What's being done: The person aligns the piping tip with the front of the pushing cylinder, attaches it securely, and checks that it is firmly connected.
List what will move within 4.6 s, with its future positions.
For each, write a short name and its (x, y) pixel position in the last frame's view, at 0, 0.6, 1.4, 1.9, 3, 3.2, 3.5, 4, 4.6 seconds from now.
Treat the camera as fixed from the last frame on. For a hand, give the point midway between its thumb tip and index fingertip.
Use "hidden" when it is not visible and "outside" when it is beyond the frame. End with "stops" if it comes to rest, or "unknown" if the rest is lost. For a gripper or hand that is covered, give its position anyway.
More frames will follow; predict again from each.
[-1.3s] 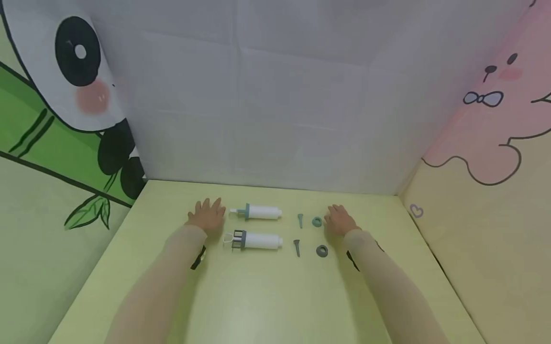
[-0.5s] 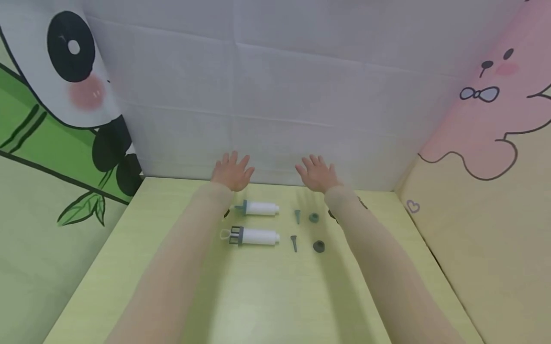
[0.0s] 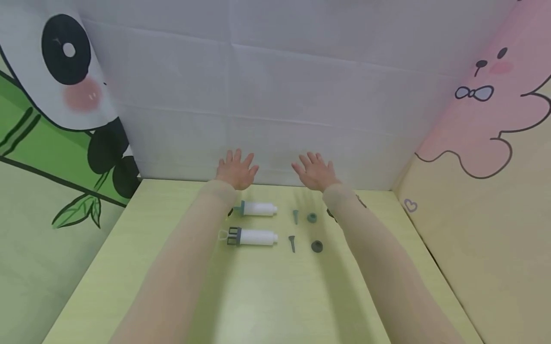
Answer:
grey piping tip: (292, 244) (292, 244) (292, 244) (292, 244) (294, 247) (295, 246) (297, 242) (298, 232) (300, 222)
grey coupler ring: (317, 247) (317, 247) (317, 247) (317, 247) (318, 245) (318, 244) (317, 243) (311, 235) (306, 227)

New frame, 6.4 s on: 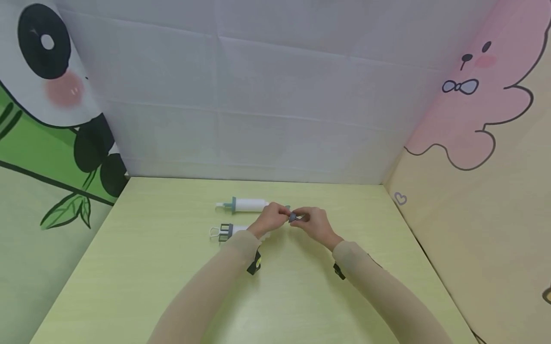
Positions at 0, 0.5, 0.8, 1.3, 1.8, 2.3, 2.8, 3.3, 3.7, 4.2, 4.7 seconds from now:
white piping cylinder with grey collar: (239, 228) (239, 228) (239, 228) (239, 228) (239, 228) (244, 234) (247, 226) (251, 222) stops
grey coupler ring: (293, 217) (293, 218) (293, 216) (293, 218) (293, 218) (293, 219) (290, 220) (285, 222) stops
left hand: (283, 216) (282, 216) (280, 214) (259, 210) (241, 227) (239, 234) (242, 226) (246, 222) (248, 222) stops

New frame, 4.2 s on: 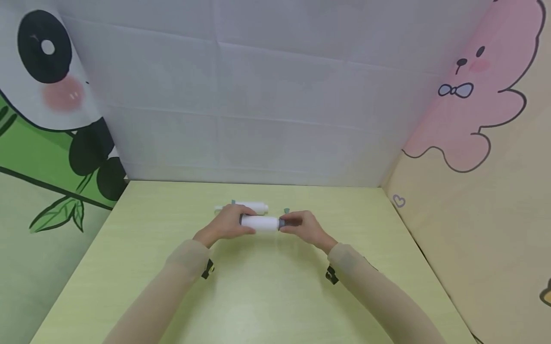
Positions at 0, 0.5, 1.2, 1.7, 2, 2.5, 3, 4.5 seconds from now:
grey piping tip: (290, 223) (288, 222) (291, 222) (289, 222) (291, 223) (287, 222) (287, 221) (277, 230)
grey coupler ring: (282, 224) (282, 223) (282, 222) (282, 222) (281, 222) (280, 222) (278, 220) (272, 229)
left hand: (249, 224) (250, 223) (250, 222) (250, 221) (248, 221) (247, 220) (246, 221) (240, 230)

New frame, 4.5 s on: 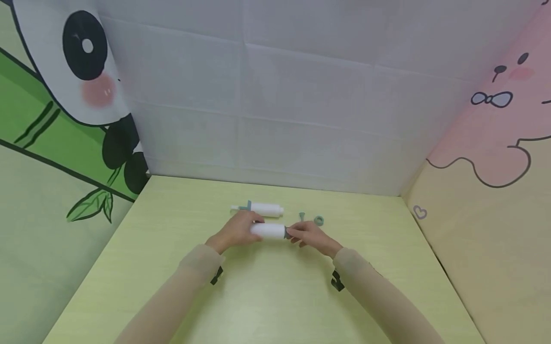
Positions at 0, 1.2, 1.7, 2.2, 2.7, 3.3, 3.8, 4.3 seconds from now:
grey coupler ring: (287, 232) (279, 241) stops
left hand: (256, 231) (250, 237) (256, 230) (280, 221) (302, 219) (302, 220) (300, 225) (305, 218)
right hand: (280, 231) (300, 218) (307, 215) (312, 217) stops

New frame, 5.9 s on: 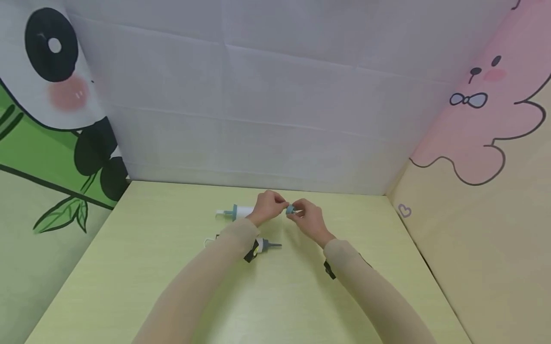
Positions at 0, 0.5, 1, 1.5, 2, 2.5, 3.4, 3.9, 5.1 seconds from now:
white piping cylinder with teal collar: (245, 212) (245, 212) (245, 212) (245, 212) (245, 212) (246, 213) (244, 210) (248, 206) (255, 204)
teal piping tip: (288, 207) (294, 209) (299, 210) (300, 212) (299, 212) (298, 211) (295, 213) (293, 211) (291, 209)
left hand: (279, 204) (281, 204) (285, 198) (276, 202) (250, 209) (240, 211) (237, 210) (240, 206) (247, 204)

